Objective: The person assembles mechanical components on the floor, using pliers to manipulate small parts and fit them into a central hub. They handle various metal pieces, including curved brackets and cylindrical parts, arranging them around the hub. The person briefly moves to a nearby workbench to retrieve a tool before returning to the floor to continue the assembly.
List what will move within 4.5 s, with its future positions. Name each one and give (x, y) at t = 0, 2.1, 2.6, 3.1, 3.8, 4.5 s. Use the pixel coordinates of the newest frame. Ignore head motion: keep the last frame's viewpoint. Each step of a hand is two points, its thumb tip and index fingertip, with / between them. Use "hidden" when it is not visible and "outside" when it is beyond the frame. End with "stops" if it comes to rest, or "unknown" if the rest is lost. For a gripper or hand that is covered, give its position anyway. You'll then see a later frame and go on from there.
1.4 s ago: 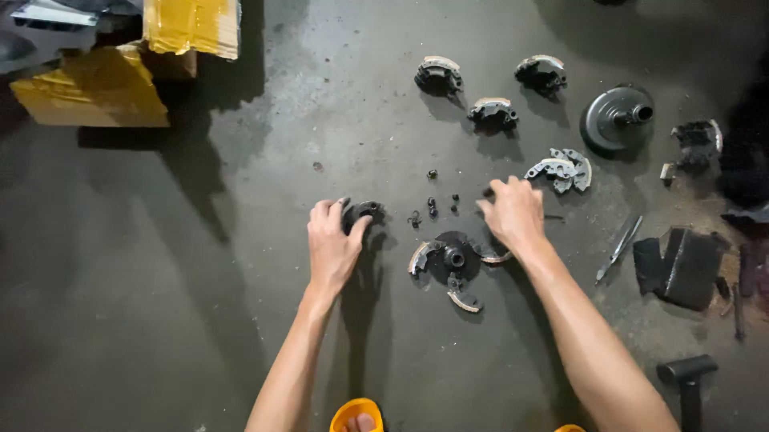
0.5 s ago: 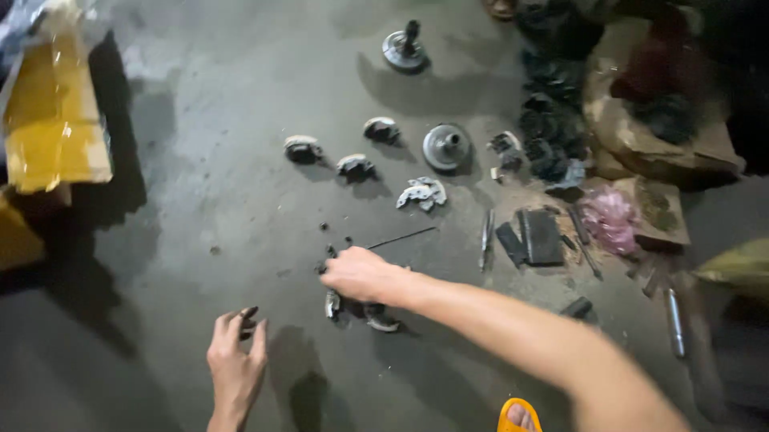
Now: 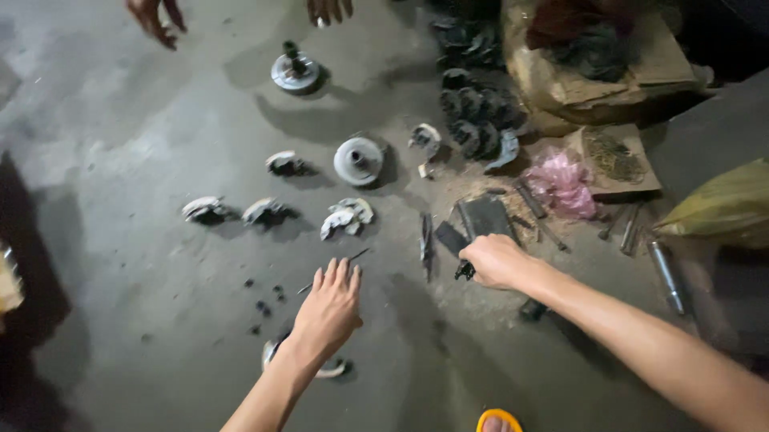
round clutch hub with three curved shoes: (300, 356) (300, 356) (300, 356) (291, 349) (254, 362) (261, 364)
dark curved clutch shoe: (465, 269) (405, 47) hidden hidden hidden hidden
left hand: (354, 319)/(354, 267) (409, 227)/(400, 212) (320, 322)/(320, 326) (300, 345)/(298, 343) (261, 369)/(257, 358) (266, 372)/(260, 358)
right hand: (483, 269)/(465, 256) (397, 68)/(388, 52) (415, 278)/(412, 265) (297, 277)/(289, 266) (267, 346)/(261, 344) (270, 328)/(268, 332)

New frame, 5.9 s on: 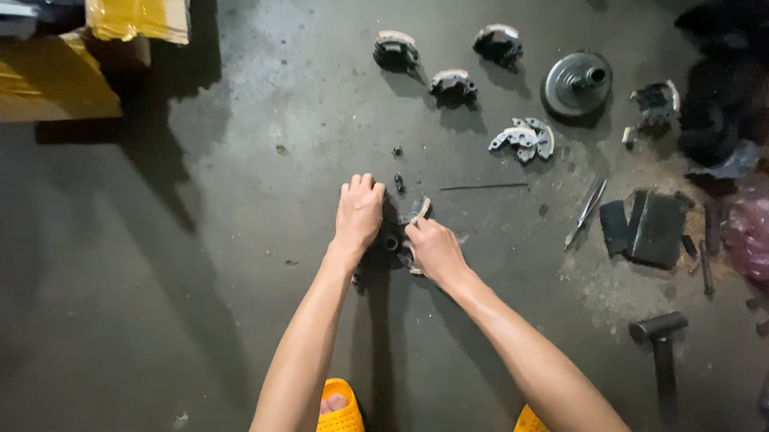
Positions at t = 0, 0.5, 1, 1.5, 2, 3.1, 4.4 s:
dark-handled pliers: (589, 210) (589, 210) (589, 210) (589, 210) (589, 210) (589, 210) (675, 194)
left hand: (378, 197)/(376, 196) (371, 207)/(369, 193) (337, 253)/(334, 234) (378, 219)/(383, 226) (361, 233)/(358, 242) (390, 250)/(386, 247) (397, 252)/(390, 239)
right hand: (407, 245)/(412, 239) (402, 210)/(404, 200) (377, 201)/(380, 191) (386, 224)/(379, 209) (388, 256)/(388, 244) (426, 238)/(427, 233) (674, 192)/(687, 192)

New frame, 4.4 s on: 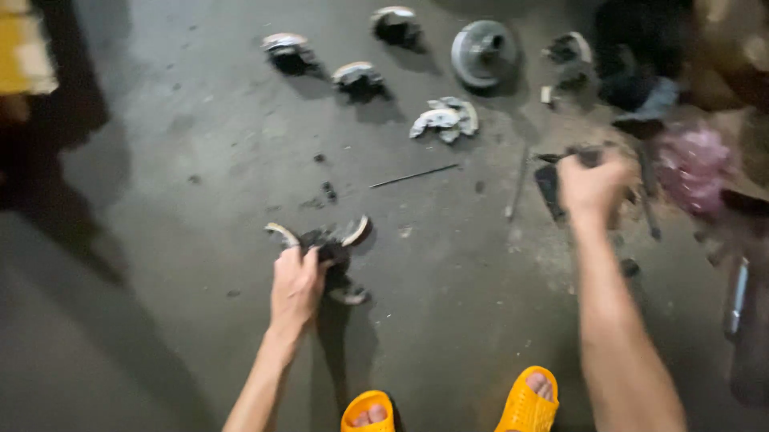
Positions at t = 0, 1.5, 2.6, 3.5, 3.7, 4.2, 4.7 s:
round clutch hub with three curved shoes: (320, 253) (314, 271) (309, 254) (315, 257) (314, 256) (314, 255) (311, 248)
dark-handled pliers: (574, 157) (387, 265) stops
left hand: (326, 262)/(315, 251) (306, 281)/(310, 267) (314, 276)/(275, 241) (309, 276)/(285, 239) (308, 277)/(284, 240) (310, 275)/(284, 238) (317, 263)/(279, 252)
right hand: (574, 155)/(586, 153) (375, 249)/(382, 230) (357, 237)/(359, 218) (322, 254)/(316, 242) (318, 249)/(318, 241) (337, 240)/(337, 216) (312, 228)/(305, 214)

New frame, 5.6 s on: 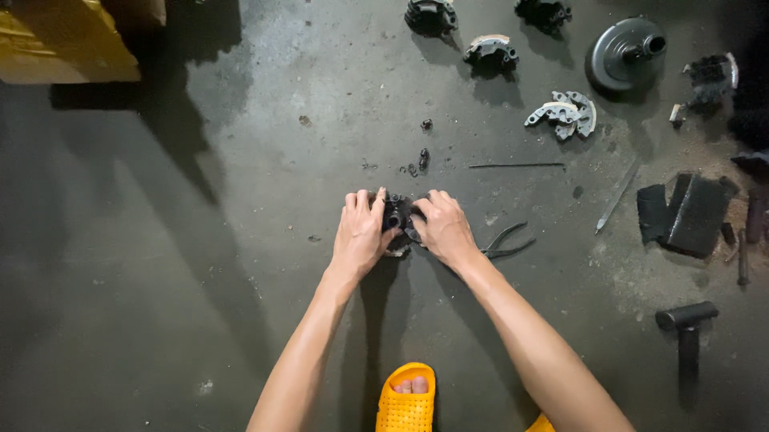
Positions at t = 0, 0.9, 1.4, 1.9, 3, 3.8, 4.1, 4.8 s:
round clutch hub with three curved shoes: (398, 223) (394, 226) (402, 221) (400, 221) (404, 222) (412, 245) (413, 259) (402, 259)
left hand: (395, 236)/(382, 193) (389, 232)/(384, 191) (394, 258)/(388, 195) (404, 247)/(387, 198) (402, 254)/(386, 200) (438, 297)/(412, 196) (439, 309)/(414, 216) (422, 313)/(400, 204)
right hand: (413, 221)/(415, 207) (416, 207)/(413, 199) (425, 218)/(442, 204) (432, 209)/(452, 200) (440, 221)/(441, 190) (418, 281)/(418, 200) (417, 300)/(412, 211) (414, 299)/(404, 203)

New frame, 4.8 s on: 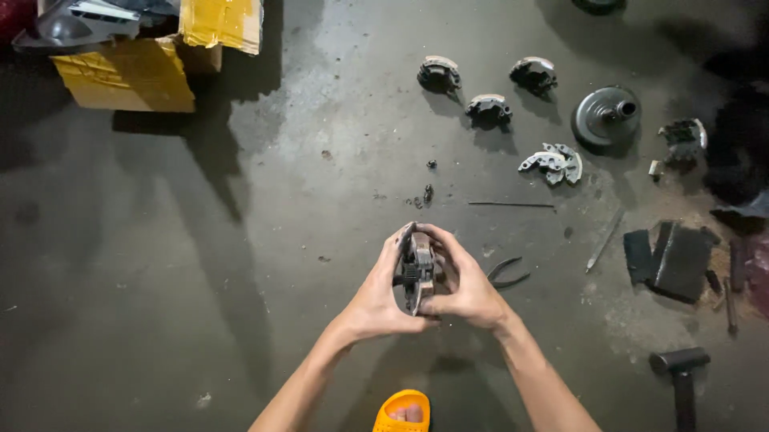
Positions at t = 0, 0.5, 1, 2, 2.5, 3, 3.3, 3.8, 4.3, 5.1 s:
round clutch hub with three curved shoes: (417, 274) (415, 278) (420, 288) (358, 300) (366, 279) (380, 250) (421, 242) (418, 239) stops
left hand: (433, 323)/(417, 225) (427, 321)/(412, 237) (437, 343)/(405, 237) (369, 317)/(386, 254) (328, 269)/(362, 247) (391, 273)/(378, 232) (416, 278)/(426, 215) (415, 277)/(421, 213) (404, 196)/(406, 192) (421, 198)/(420, 191)
right hand: (426, 310)/(421, 226) (435, 319)/(422, 224) (435, 324)/(412, 243) (434, 293)/(416, 254) (436, 280)/(423, 248) (456, 255)/(452, 238) (491, 226)/(490, 211) (427, 198)/(427, 181) (421, 203)/(426, 196) (443, 220)/(443, 212)

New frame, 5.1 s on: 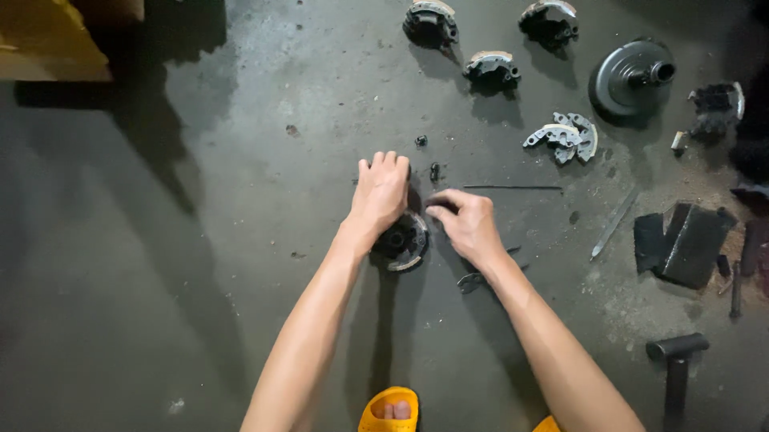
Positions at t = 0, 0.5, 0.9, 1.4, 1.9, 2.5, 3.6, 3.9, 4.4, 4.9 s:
dark-handled pliers: (485, 275) (485, 275) (485, 275) (485, 275) (485, 275) (485, 275) (487, 268) (560, 223) (402, 240) (403, 246)
left hand: (402, 183)/(401, 175) (376, 230)/(373, 228) (389, 218)/(384, 215) (389, 215)/(380, 213) (389, 216)/(378, 219) (389, 219)/(376, 221) (384, 183)/(385, 174) (371, 188)/(368, 186) (379, 222)/(374, 219) (390, 227)/(386, 227)
right hand: (428, 213)/(429, 204) (430, 242)/(431, 241) (423, 246)/(419, 242) (426, 251)/(416, 244) (419, 243)/(418, 237) (422, 242)/(427, 236) (472, 278)/(474, 263) (533, 209)/(563, 192) (404, 239)/(400, 262) (410, 241)/(410, 280)

